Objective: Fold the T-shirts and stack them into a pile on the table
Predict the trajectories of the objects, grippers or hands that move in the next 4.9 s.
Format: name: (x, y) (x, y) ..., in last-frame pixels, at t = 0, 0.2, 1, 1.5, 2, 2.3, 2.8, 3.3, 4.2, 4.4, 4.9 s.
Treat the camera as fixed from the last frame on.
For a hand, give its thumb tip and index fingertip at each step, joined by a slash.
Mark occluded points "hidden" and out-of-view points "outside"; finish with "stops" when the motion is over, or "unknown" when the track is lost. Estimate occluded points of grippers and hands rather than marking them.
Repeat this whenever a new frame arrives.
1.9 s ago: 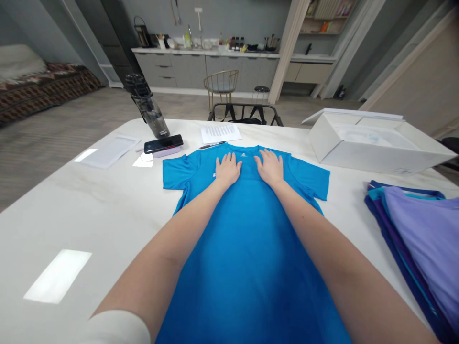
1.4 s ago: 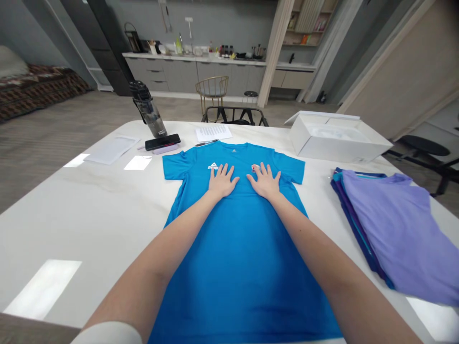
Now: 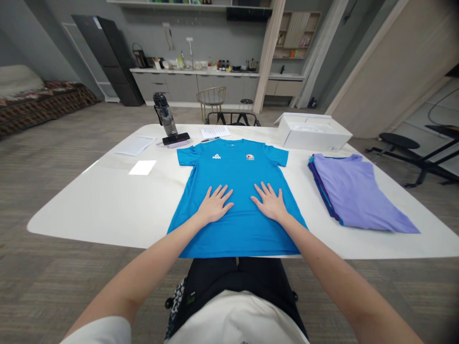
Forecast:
bright blue T-shirt: (235, 189) (235, 189) (235, 189) (235, 189) (235, 189) (235, 189) (235, 189) (235, 189) (235, 189) (235, 189) (245, 189)
right hand: (252, 197)/(255, 185) (253, 204)/(256, 191) (275, 233)/(272, 215) (278, 257)/(272, 241) (254, 228)/(250, 212) (255, 229)/(251, 212) (246, 206)/(245, 191) (253, 167)/(255, 160) (272, 153)/(279, 151) (275, 152)/(284, 153) (288, 152)/(290, 152)

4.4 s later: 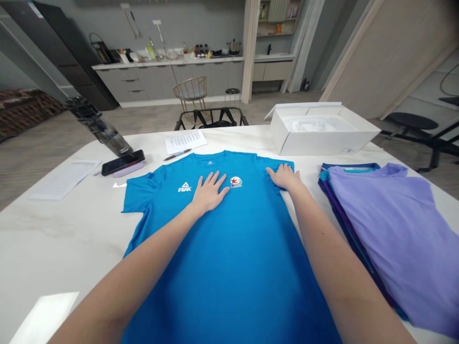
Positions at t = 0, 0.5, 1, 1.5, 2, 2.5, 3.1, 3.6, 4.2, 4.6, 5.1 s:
bright blue T-shirt: (221, 241) (228, 236) (229, 232) (220, 233) (210, 236) (209, 238) (202, 236) (200, 236) (204, 238) (204, 245) (203, 253)
left hand: (228, 188)/(226, 175) (244, 160)/(244, 155) (241, 154)/(241, 153) (242, 154)/(243, 151) (234, 160)/(235, 166) (219, 164)/(222, 161) (197, 160)/(196, 156) (187, 167)/(192, 159) (221, 175)/(219, 165) unknown
right hand: (268, 167)/(281, 164) (287, 165)/(289, 162) (288, 167)/(288, 169) (261, 153)/(266, 156) (230, 166)/(229, 166) (242, 159)/(242, 158) (234, 153)/(232, 148) (230, 152)/(230, 146) (223, 172)/(223, 163) (224, 189)/(225, 177) (224, 188)/(225, 176)

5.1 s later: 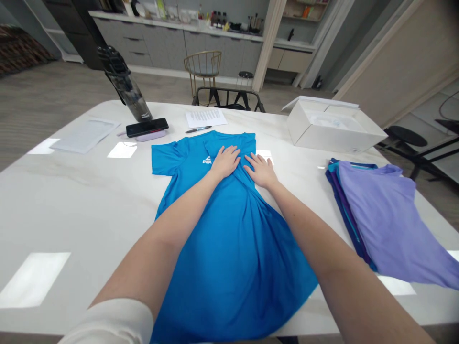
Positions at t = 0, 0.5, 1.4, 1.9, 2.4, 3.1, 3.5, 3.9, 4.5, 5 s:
bright blue T-shirt: (225, 216) (222, 221) (225, 231) (220, 227) (211, 257) (206, 252) (207, 259) (207, 261) (212, 256) (213, 230)
left hand: (239, 158)/(241, 151) (247, 200)/(249, 186) (249, 205)/(253, 192) (260, 235)/(266, 222) (259, 263)/(269, 247) (231, 312)/(241, 306) (241, 335)/(248, 322) outside/(246, 331) outside/(242, 329) (243, 283)/(242, 267)
right hand: (244, 166)/(245, 156) (246, 166)/(250, 161) (285, 239)/(285, 234) (300, 267)/(298, 257) (284, 308)/(275, 290) (258, 332)/(255, 319) (260, 335)/(267, 310) (285, 320)/(276, 300) (276, 334)/(277, 322) (255, 261)/(258, 255)

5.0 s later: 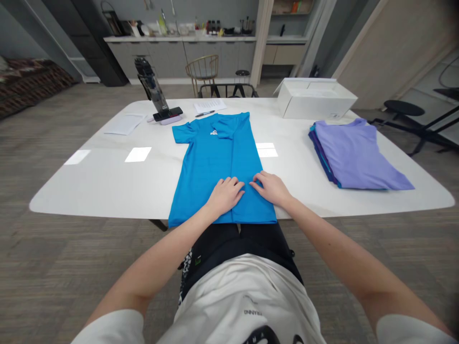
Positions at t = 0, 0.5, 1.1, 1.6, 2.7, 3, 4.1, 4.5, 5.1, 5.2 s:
bright blue T-shirt: (221, 164) (223, 164) (222, 169) (221, 165) (220, 154) (226, 161) (231, 166) stops
left hand: (243, 192)/(242, 187) (223, 157)/(222, 153) (179, 125)/(180, 123) (174, 130)/(171, 130) (216, 96)/(212, 101) (227, 122)/(226, 120) (226, 123)/(227, 121) (215, 114)/(216, 113) (225, 122)/(227, 119) (228, 131)/(231, 128)
right hand: (251, 183)/(254, 182) (235, 157)/(234, 156) (203, 125)/(201, 125) (197, 120)/(196, 119) (212, 109)/(210, 108) (227, 111)/(229, 118) (247, 125)/(247, 126) (247, 120)/(246, 122) (244, 120)/(245, 118) (239, 123)/(240, 122)

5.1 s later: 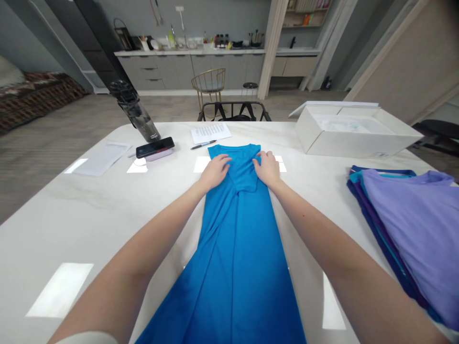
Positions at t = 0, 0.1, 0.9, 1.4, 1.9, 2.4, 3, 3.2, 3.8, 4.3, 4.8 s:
bright blue T-shirt: (234, 222) (235, 226) (234, 237) (232, 248) (234, 254) (235, 273) (242, 295) (244, 302) (245, 286) (246, 297) (246, 325)
left hand: (228, 165)/(231, 158) (232, 178)/(236, 172) (231, 209)/(231, 196) (220, 239)/(215, 237) (198, 289)/(194, 278) outside/(191, 326) outside outside outside outside outside
right hand: (254, 160)/(256, 156) (248, 166)/(249, 163) (241, 219)/(243, 203) (232, 246)/(232, 232) (214, 267)/(204, 252) (223, 286)/(220, 274) (241, 319)/(234, 302) (248, 316)/(237, 300) outside/(246, 316) outside outside

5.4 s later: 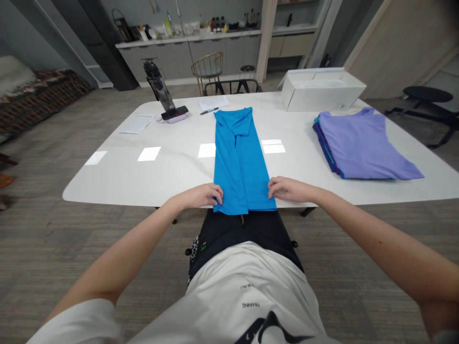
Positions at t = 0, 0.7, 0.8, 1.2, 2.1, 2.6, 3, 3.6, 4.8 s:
bright blue T-shirt: (240, 158) (238, 138) (237, 138) (237, 140) (237, 139) (236, 137) (238, 126) (237, 127) (237, 136)
left hand: (220, 203)/(221, 208) (223, 136)/(222, 139) (224, 139)/(222, 142) (222, 141)/(218, 140) (222, 136)/(219, 133) (224, 126)/(218, 122) (222, 99)/(221, 94) (220, 100)/(218, 95) (231, 115)/(228, 113)
right hand: (272, 194)/(268, 201) (257, 137)/(262, 142) (255, 139)/(260, 145) (256, 142)/(258, 145) (255, 139)/(256, 135) (252, 126)/(253, 121) (254, 104)/(256, 100) (252, 101)/(253, 96) (238, 114)/(241, 111)

